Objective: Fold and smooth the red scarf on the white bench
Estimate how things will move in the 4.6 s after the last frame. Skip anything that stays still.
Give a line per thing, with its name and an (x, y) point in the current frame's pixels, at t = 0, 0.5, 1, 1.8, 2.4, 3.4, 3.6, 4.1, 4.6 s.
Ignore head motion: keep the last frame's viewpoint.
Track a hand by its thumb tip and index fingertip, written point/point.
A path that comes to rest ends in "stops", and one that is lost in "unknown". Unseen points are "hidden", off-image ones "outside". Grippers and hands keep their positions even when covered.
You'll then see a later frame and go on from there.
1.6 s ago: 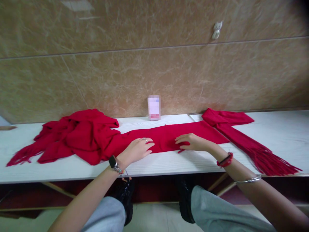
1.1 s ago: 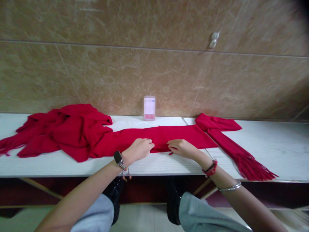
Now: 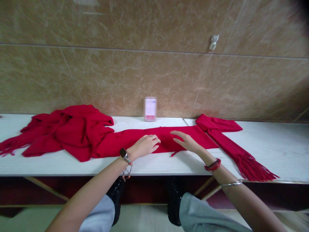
left hand: (159, 146)/(160, 144) (159, 152)/(162, 144) (152, 140)/(150, 133) (140, 138)/(133, 131) (128, 131)/(131, 129) (147, 141)/(146, 133) (146, 143)/(143, 133) unknown
right hand: (173, 140)/(168, 134) (173, 152)/(171, 137) (160, 141)/(161, 133) (150, 137)/(152, 130) (149, 139)/(151, 132) (148, 139)/(151, 131) (152, 138)/(152, 131) (158, 142)/(156, 135) (154, 144)/(153, 135)

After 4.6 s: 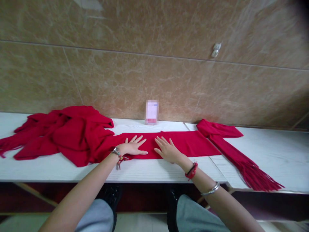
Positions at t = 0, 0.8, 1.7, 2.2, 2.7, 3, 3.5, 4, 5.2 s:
crumpled red fringed scarf: (64, 133) (64, 133) (64, 133) (64, 133) (64, 133) (64, 133) (64, 133) (64, 133) (52, 133)
left hand: (148, 154)/(147, 140) (157, 142)/(152, 133) unknown
right hand: (155, 149)/(155, 139) (166, 139)/(165, 132) (169, 138)/(167, 132) (191, 138)/(189, 131) (206, 150)/(202, 144) (193, 149)/(190, 144) (163, 144)/(161, 135) (153, 146)/(152, 137) (144, 152)/(141, 150)

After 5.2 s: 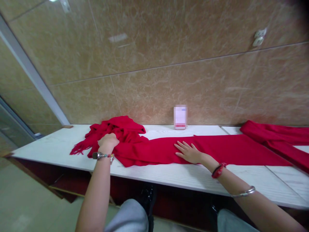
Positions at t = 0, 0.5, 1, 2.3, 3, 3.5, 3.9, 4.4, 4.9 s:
left hand: (120, 139)/(117, 136) (133, 127)/(133, 126) (124, 131)/(121, 126) (152, 129)/(152, 132) (159, 150)/(159, 143) (137, 144)/(142, 144) (118, 143)/(121, 133) (147, 148)/(150, 148) (151, 150)/(152, 147)

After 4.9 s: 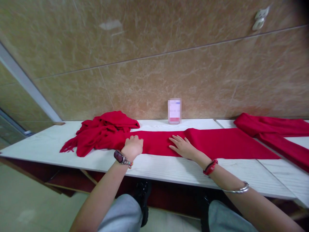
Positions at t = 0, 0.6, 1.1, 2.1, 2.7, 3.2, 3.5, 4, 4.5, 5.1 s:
left hand: (141, 146)/(143, 143) (161, 145)/(167, 143) (166, 146)/(172, 142) (164, 150)/(163, 141) (134, 147)/(140, 147) (132, 146)/(134, 148) (131, 149)/(135, 151) (130, 152)/(132, 155) (127, 154)/(133, 155) (147, 148)/(149, 141)
right hand: (170, 146)/(169, 138) (198, 141)/(194, 136) (190, 139)/(189, 131) (168, 146)/(168, 138) (161, 151)/(157, 144) (152, 151)/(153, 153) (153, 152)/(154, 154) (153, 154)/(154, 156) (154, 154)/(153, 156) (155, 152)/(154, 142)

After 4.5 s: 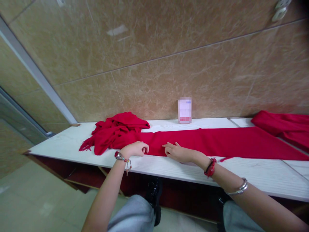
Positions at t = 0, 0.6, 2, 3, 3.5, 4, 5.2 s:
left hand: (141, 153)/(147, 154) (160, 147)/(161, 141) (148, 147)/(150, 149) (172, 156)/(171, 146) (160, 147)/(159, 139) (165, 146)/(161, 137) (164, 150)/(161, 140)
right hand: (167, 154)/(166, 156) (168, 151)/(166, 141) (169, 153)/(168, 142) (170, 152)/(169, 143) (170, 152)/(168, 143) (178, 149)/(174, 144) (171, 152)/(172, 139)

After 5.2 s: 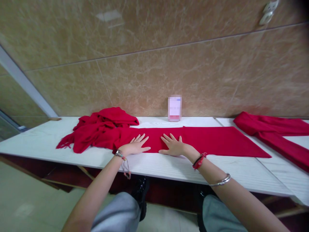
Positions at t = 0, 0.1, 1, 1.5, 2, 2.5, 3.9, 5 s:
left hand: (150, 149)/(149, 138) (150, 150)/(148, 138) (137, 146)/(144, 146) (138, 145)/(141, 147) (141, 148)/(143, 149) (139, 149)/(142, 152) (148, 149)/(151, 141) (160, 137)/(158, 130)
right hand: (158, 150)/(160, 137) (159, 152)/(161, 138) (155, 146)/(152, 147) (156, 147)/(155, 148) (152, 150)/(152, 150) (152, 151)/(153, 152) (165, 161)/(165, 147) (170, 135)/(170, 129)

